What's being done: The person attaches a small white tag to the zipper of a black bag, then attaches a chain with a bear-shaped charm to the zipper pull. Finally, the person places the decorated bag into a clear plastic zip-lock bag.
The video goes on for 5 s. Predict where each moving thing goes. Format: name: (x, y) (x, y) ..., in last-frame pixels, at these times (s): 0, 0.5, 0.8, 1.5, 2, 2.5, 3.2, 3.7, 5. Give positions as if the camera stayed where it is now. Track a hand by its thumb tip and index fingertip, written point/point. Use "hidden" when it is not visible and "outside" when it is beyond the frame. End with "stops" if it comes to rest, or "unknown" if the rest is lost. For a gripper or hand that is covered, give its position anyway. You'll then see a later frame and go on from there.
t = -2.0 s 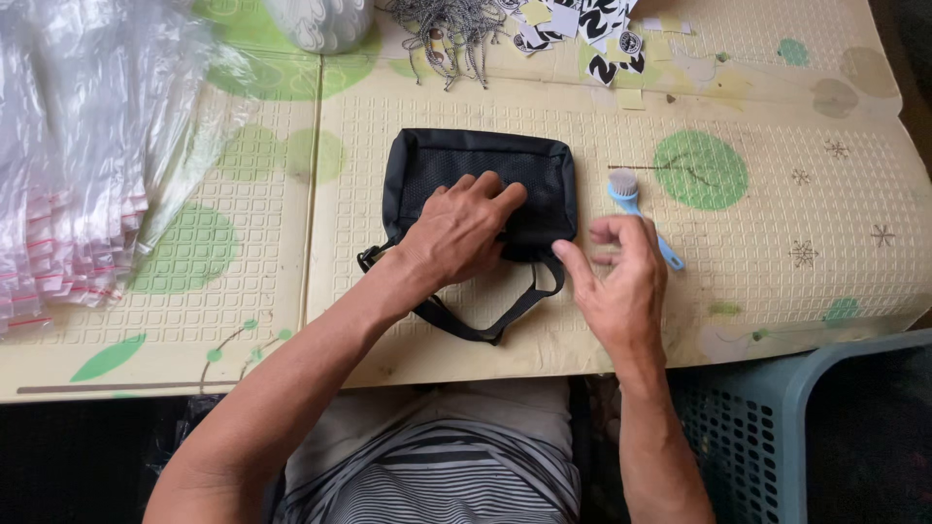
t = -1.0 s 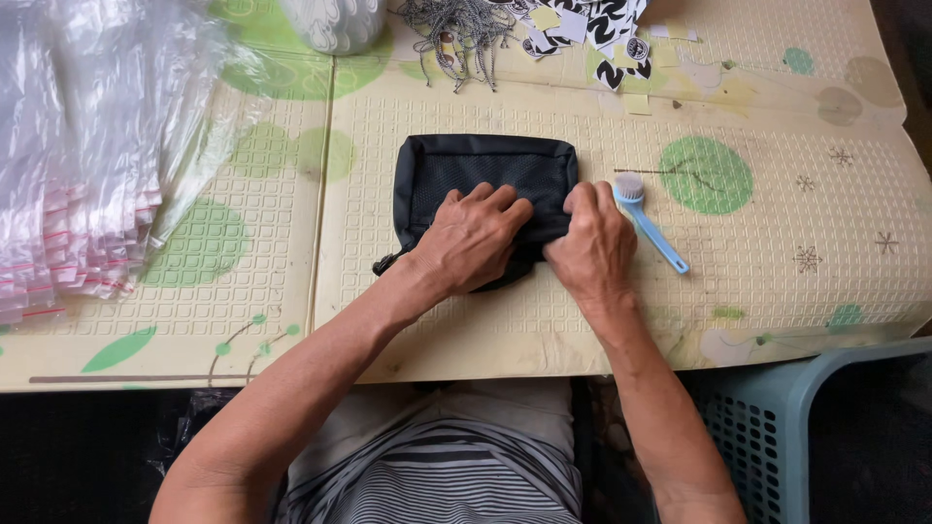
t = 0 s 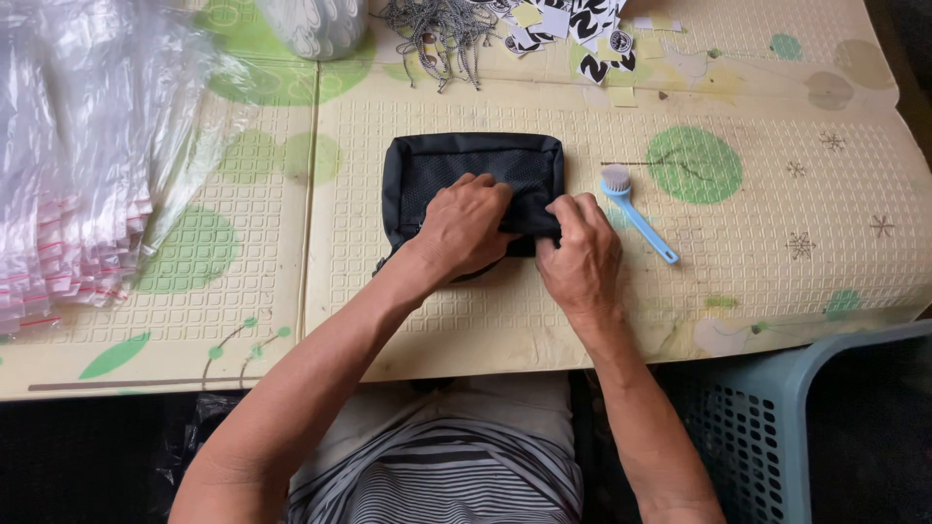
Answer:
left hand: (505, 238)/(496, 214) (514, 240)/(515, 227) (522, 234)/(512, 218) (521, 214)/(508, 216) (494, 226)/(510, 225) (512, 259)/(514, 239) (518, 238)/(513, 231) (519, 234)/(510, 241) (467, 271)/(467, 261)
right hand: (549, 227)/(551, 211) (558, 198)/(559, 194) (545, 203)/(555, 190) (508, 254)/(504, 248) (504, 258)/(509, 262) (543, 251)/(579, 223) (543, 205)/(568, 195) (532, 259)/(536, 259) (546, 254)/(560, 257)

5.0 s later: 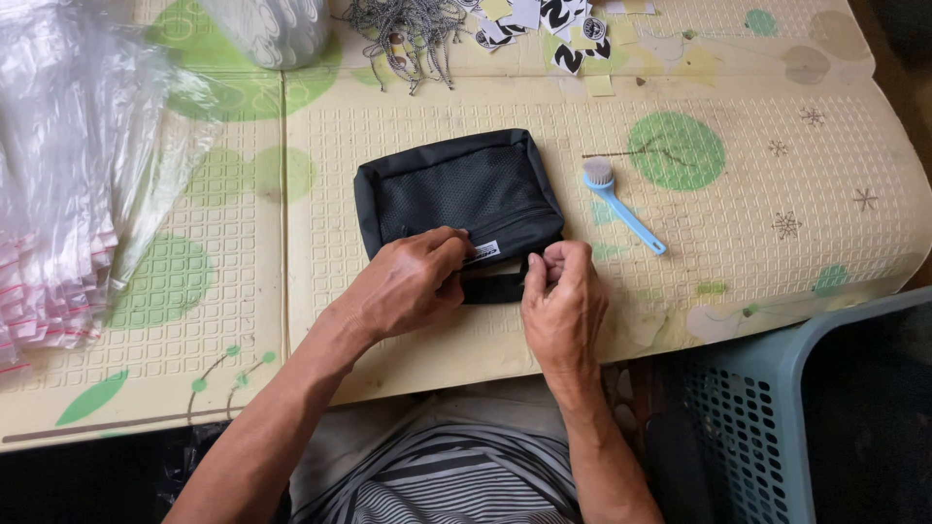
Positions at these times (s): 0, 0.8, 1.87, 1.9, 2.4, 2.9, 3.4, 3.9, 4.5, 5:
left hand: (454, 280)/(453, 270) (514, 252)/(506, 251) (513, 252)/(511, 250) (512, 253)/(509, 250) (515, 251)/(514, 255) (507, 250)/(510, 233) (519, 223)/(517, 218) (512, 223)/(516, 229) (511, 218)/(515, 226) (507, 212)/(507, 207)
right hand: (534, 256)/(548, 258) (556, 260)/(556, 253) (541, 242)/(552, 244) (540, 240)/(552, 242) (547, 236)/(580, 218) (546, 238)/(563, 216) (513, 248)/(556, 202) (521, 237)/(522, 234) (518, 237)/(521, 234) (518, 262)/(548, 255)

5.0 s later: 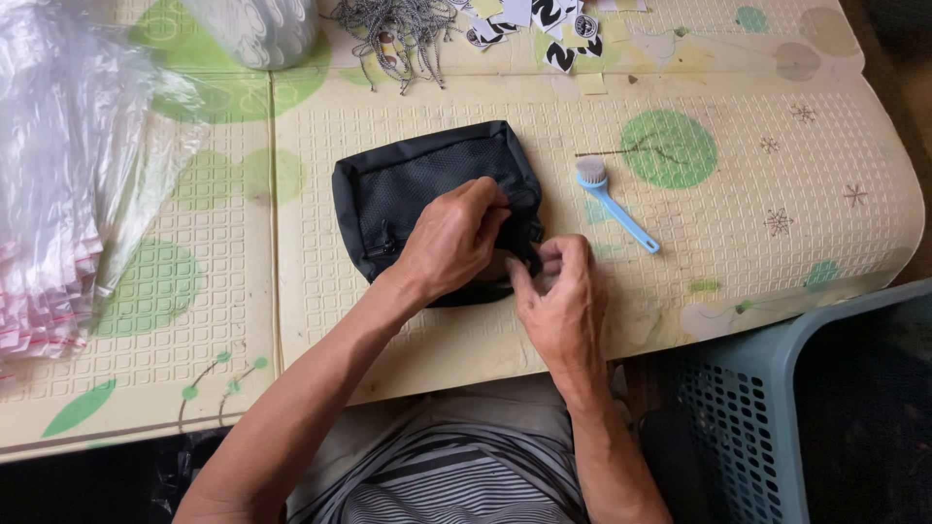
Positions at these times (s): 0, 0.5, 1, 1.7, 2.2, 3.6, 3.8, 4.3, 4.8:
left hand: (500, 213)/(500, 208) (517, 238)/(512, 233) (519, 235)/(513, 231) (511, 215)/(506, 218) (526, 238)/(516, 232) (514, 227)/(505, 226) (514, 231)/(509, 227) (510, 260)/(513, 259) (491, 262)/(503, 246)
right hand: (512, 263)/(542, 255) (527, 232)/(557, 203) (528, 213)/(538, 191) (528, 239)/(529, 234) (536, 227)/(552, 192) (524, 242)/(526, 213) (528, 233)/(532, 220) (542, 241)/(535, 213) (523, 254)/(516, 217)

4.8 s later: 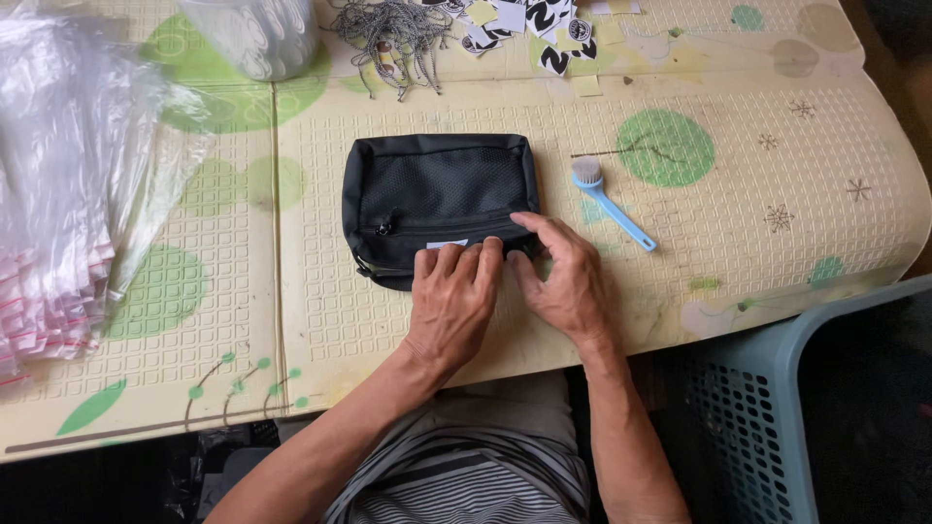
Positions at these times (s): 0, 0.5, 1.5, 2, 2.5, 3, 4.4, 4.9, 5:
black zippered bag with strap: (441, 205) (429, 215) (434, 202) (429, 200) (431, 201) (430, 200) (421, 207) stops
left hand: (484, 261)/(495, 245) (500, 255)/(500, 253) (490, 295)/(499, 246) (497, 262)/(505, 260) (446, 237)/(455, 232) (447, 266)/(444, 261) (448, 267)/(445, 268) (481, 261)/(476, 262) (480, 263)/(472, 264)
right hand: (517, 253)/(508, 217) (511, 260)/(500, 222) (513, 231)/(504, 222) (512, 233)/(502, 232) (514, 224)/(512, 216) (460, 261)/(475, 254) (506, 249)/(521, 255) stops

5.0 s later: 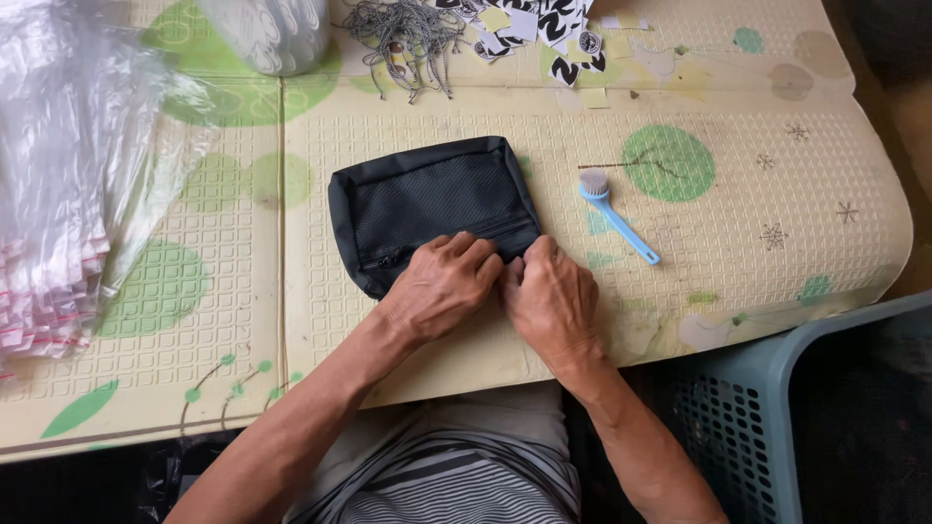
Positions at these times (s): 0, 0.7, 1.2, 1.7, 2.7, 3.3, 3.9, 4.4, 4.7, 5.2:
black zippered bag with strap: (434, 215) (444, 231) (445, 232) (446, 212) (432, 198) stops
left hand: (490, 272)/(482, 273) (491, 297)/(482, 296) (487, 304)/(456, 217) (489, 264)/(450, 191) (435, 190)/(421, 166) (469, 252)/(466, 246) (468, 263)/(469, 250) (482, 246)/(481, 245) (492, 235)/(487, 239) (486, 247)/(488, 226)
right hand: (518, 264)/(532, 269) (500, 226)/(503, 187) (474, 229)/(484, 189) (471, 217)/(484, 171) (494, 163)/(468, 141) (497, 251)/(509, 245) (493, 244)/(495, 246) (500, 236)/(501, 238) (498, 239)/(506, 229) (502, 233)/(509, 228)

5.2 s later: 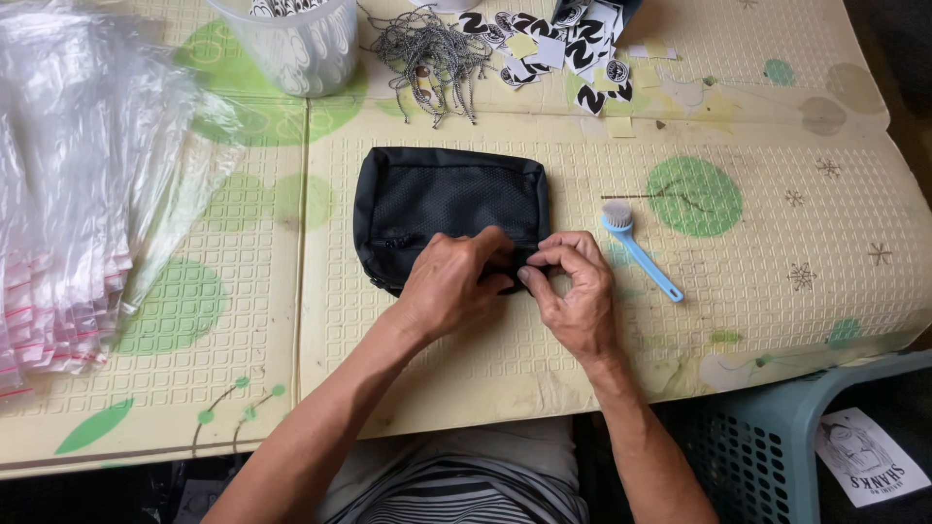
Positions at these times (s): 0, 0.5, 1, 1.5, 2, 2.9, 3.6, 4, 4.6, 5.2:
small metal ball chain: hidden hidden hidden hidden (526, 99) (447, 100) (463, 113) (462, 117) (461, 126) (452, 124)
left hand: (506, 280)/(509, 258) (509, 278)/(507, 266) (509, 272)/(509, 258) (505, 273)/(510, 255) (475, 168)/(481, 160) (440, 101)/(435, 106) (465, 126)/(450, 108) (444, 90)/(449, 83) (469, 139)/(462, 116) (450, 107)/(444, 92)
right hand: (523, 266)/(531, 262) (516, 196)/(512, 198) (462, 46)/(463, 51) (461, 23)/(466, 30) (529, 53)/(526, 71) (449, 83)/(459, 105) (474, 102)/(475, 111) (460, 120)/(464, 128) (462, 117)/(463, 120) (465, 108)/(468, 116)

